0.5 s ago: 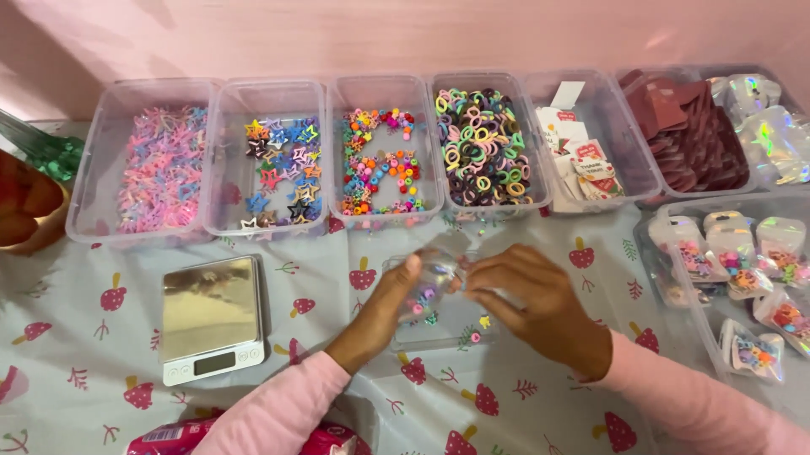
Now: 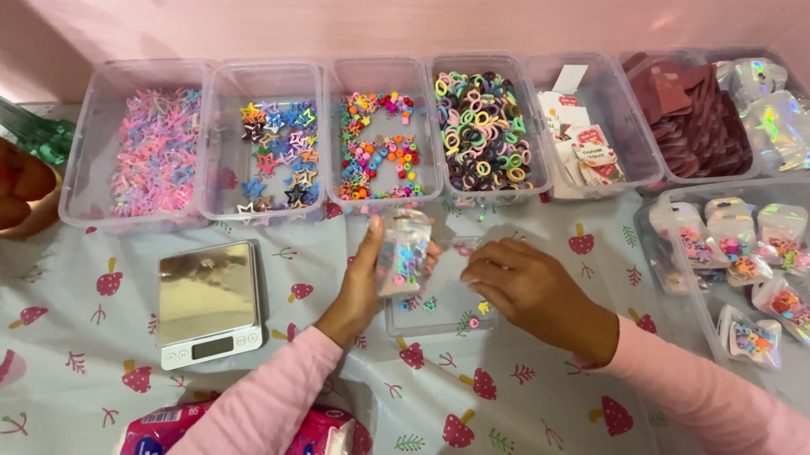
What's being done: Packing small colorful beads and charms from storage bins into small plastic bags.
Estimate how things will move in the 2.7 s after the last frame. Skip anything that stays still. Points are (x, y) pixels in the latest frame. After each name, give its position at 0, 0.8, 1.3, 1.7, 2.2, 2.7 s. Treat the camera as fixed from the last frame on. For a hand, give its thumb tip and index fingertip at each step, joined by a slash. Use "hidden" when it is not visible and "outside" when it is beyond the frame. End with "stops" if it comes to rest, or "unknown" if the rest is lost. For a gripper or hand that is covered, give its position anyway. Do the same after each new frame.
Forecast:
small clear plastic bag of beads: (404, 255) (398, 252) (423, 272) (432, 278) (384, 242) (391, 246)
pink round bead: (473, 322) (462, 273) (454, 235) hidden hidden hidden
yellow star bead: (483, 307) hidden hidden hidden (382, 256) (385, 264)
left hand: (376, 219)/(432, 224) (369, 214)/(428, 221) (405, 234)/(454, 244) (421, 245)/(463, 256) (349, 211)/(406, 201) (359, 214)/(418, 212)
right hand: (472, 280)/(463, 276) (468, 314)/(467, 319) (459, 241)/(449, 233) (457, 252)/(449, 238) (429, 290)/(410, 277) (437, 284)/(427, 287)

